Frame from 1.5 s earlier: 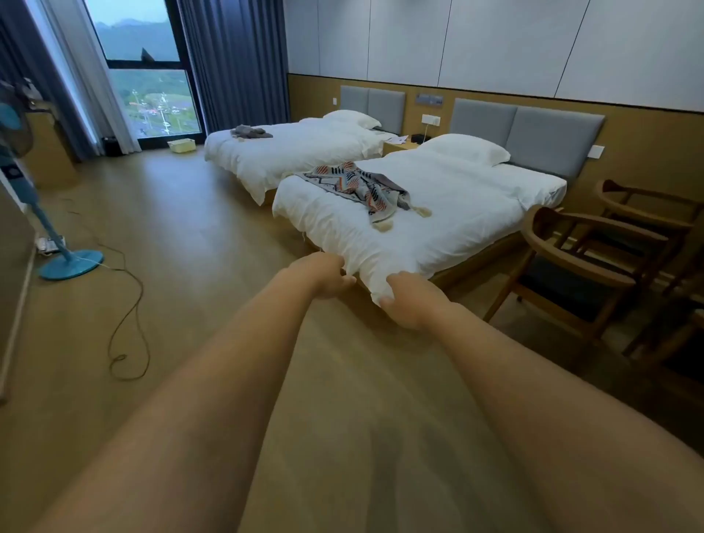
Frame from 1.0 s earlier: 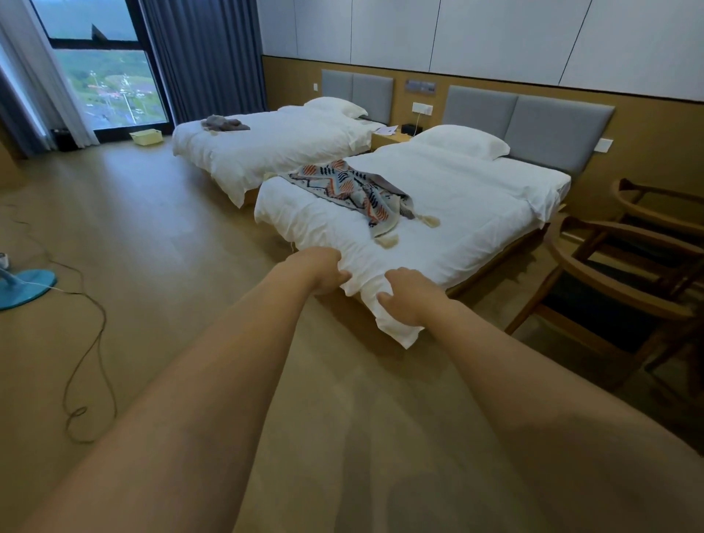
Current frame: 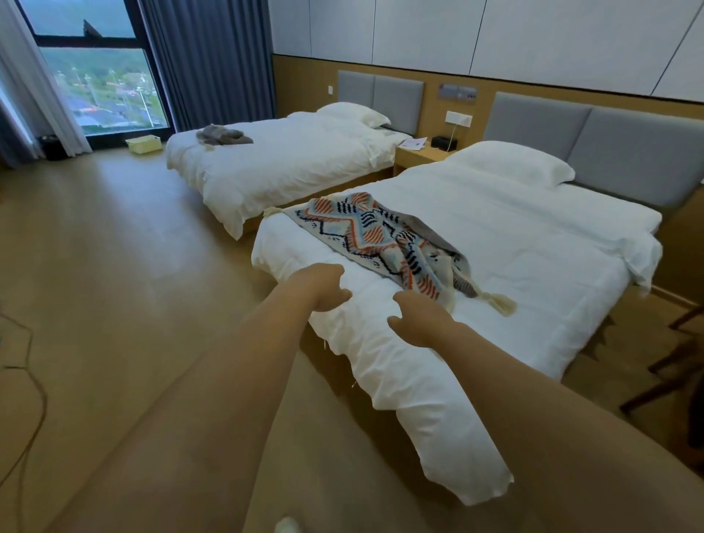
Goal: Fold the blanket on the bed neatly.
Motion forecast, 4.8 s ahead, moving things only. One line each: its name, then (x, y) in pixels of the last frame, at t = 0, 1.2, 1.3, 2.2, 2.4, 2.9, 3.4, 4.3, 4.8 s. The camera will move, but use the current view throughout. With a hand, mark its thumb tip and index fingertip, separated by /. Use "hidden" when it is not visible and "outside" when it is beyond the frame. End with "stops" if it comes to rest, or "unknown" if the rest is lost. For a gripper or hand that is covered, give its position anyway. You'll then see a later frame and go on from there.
patterned knit blanket with tassels: (383, 242) (383, 242) (383, 242) (383, 242) (383, 242) (383, 242) (354, 240) (371, 244) (374, 236)
left hand: (351, 288)/(340, 264) (318, 172)/(317, 171) (318, 170)/(318, 168) (332, 168)/(335, 170) (335, 172)/(338, 175) (334, 201)/(336, 200) (344, 188)/(341, 188) (377, 193)/(376, 191) (379, 181)/(380, 180)
right hand: (389, 315)/(397, 301) (334, 184)/(339, 182) (333, 179)/(338, 177) (340, 169)/(344, 173) (349, 172)/(348, 173) (360, 192)/(359, 194) (365, 194)/(364, 197) (388, 194)/(387, 196) (401, 188)/(398, 187)

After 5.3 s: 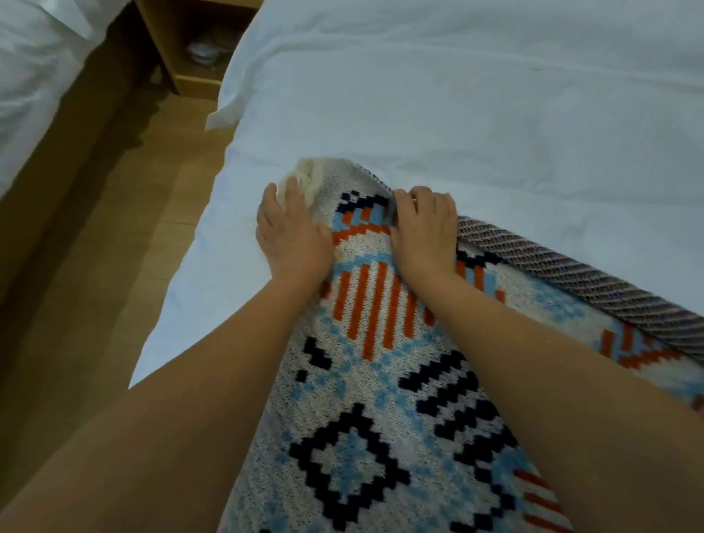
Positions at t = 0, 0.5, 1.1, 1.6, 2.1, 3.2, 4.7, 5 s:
patterned knit blanket with tassels: (462, 407) (535, 467) (535, 467) (535, 467) (587, 500) (641, 377) outside outside
left hand: (317, 219)/(290, 178) (465, 393)/(456, 333) outside outside outside outside outside outside
right hand: (401, 221)/(401, 195) (521, 389)/(526, 362) outside outside outside outside outside outside

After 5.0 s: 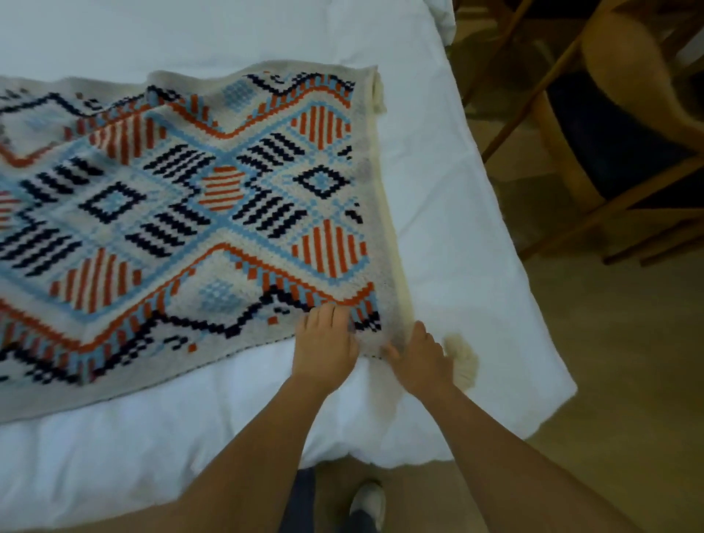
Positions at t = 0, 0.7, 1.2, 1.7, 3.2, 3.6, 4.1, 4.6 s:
patterned knit blanket with tassels: (143, 220) (128, 227) (110, 235) (59, 237) outside outside (52, 269) (52, 269)
left hand: (349, 338)/(344, 318) (307, 382)/(309, 369) (352, 316)/(352, 345) (163, 315)/(175, 328) outside outside outside outside
right hand: (385, 341)/(415, 327) (434, 338)/(439, 341) (371, 335)/(374, 338) (194, 289)/(210, 306) outside outside outside outside

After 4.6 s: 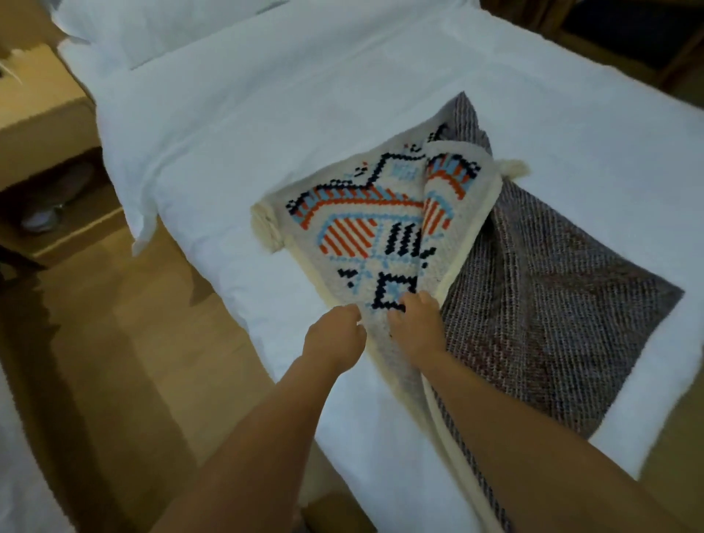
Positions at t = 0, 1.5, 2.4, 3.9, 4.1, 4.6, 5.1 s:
patterned knit blanket with tassels: (473, 275) (466, 277) (438, 261) (447, 268) (447, 268) (436, 252) (427, 250)
left hand: (356, 317)/(355, 312) (389, 153)/(369, 151) (275, 197)/(259, 209) (344, 167)/(341, 169) (385, 148)/(381, 148) (440, 127)/(436, 128) (418, 118)/(403, 128)
right hand: (395, 307)/(400, 303) (361, 177)/(364, 171) (264, 229)/(270, 220) (351, 172)/(355, 175) (420, 141)/(424, 142) (448, 140)/(452, 141) (443, 141)/(444, 143)

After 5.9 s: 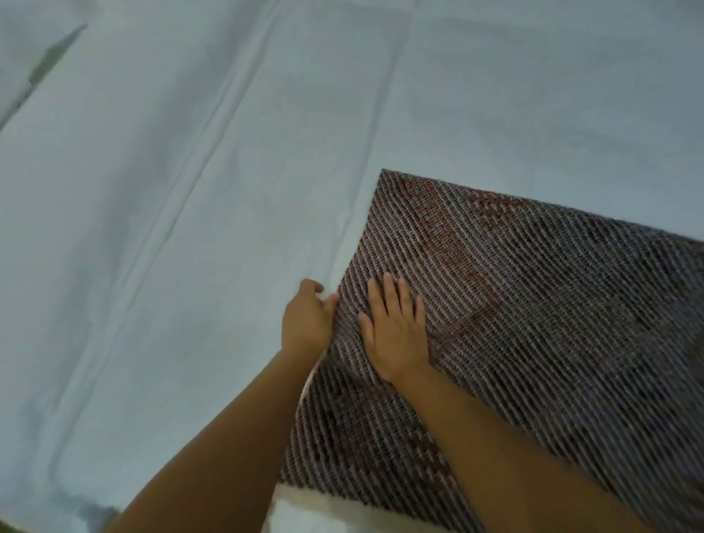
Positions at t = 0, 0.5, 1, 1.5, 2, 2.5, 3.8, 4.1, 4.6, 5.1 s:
patterned knit blanket with tassels: (528, 363) (554, 382) (569, 396) (569, 396) (569, 396) (568, 404) (505, 373) (500, 360) (453, 353) (452, 345)
left hand: (335, 286)/(322, 289) (317, 433)/(300, 444) (321, 471)/(303, 423) outside/(589, 483) outside outside outside (533, 328)/(526, 336) (322, 314)/(310, 307) (335, 405)/(317, 363)
right hand: (363, 309)/(374, 275) (346, 425)/(370, 379) (360, 485)/(379, 430) outside outside outside outside outside (283, 476)/(298, 468) (236, 520)/(260, 463)

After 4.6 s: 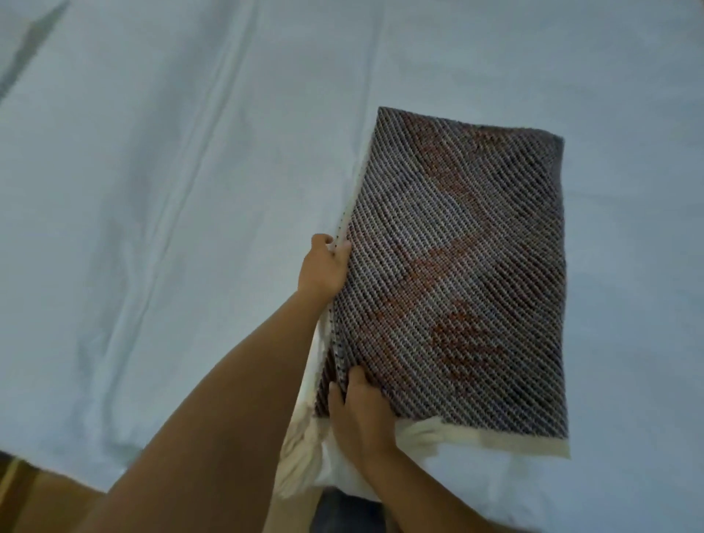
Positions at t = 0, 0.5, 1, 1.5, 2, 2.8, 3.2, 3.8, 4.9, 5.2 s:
patterned knit blanket with tassels: (456, 280) (454, 274) (451, 274) (436, 277) (436, 277) (433, 246) (443, 253) (431, 253) (418, 279) (418, 279)
left hand: (347, 240)/(333, 241) (368, 316)/(343, 291) (366, 312)/(342, 295) (384, 242)/(357, 206) (416, 129)/(367, 131) (390, 108)/(384, 103) (385, 132)/(358, 111) (465, 421)/(461, 342) (426, 217)/(407, 189) (432, 122)/(439, 92)
right hand: (333, 373)/(342, 371) (297, 414)/(308, 372) (269, 445)/(291, 391) (434, 268)/(432, 260) (513, 151)/(527, 129) (519, 134)/(522, 131) (529, 171)/(555, 158) (536, 347)/(535, 360) (542, 233)/(548, 228) (535, 155)/(539, 147)

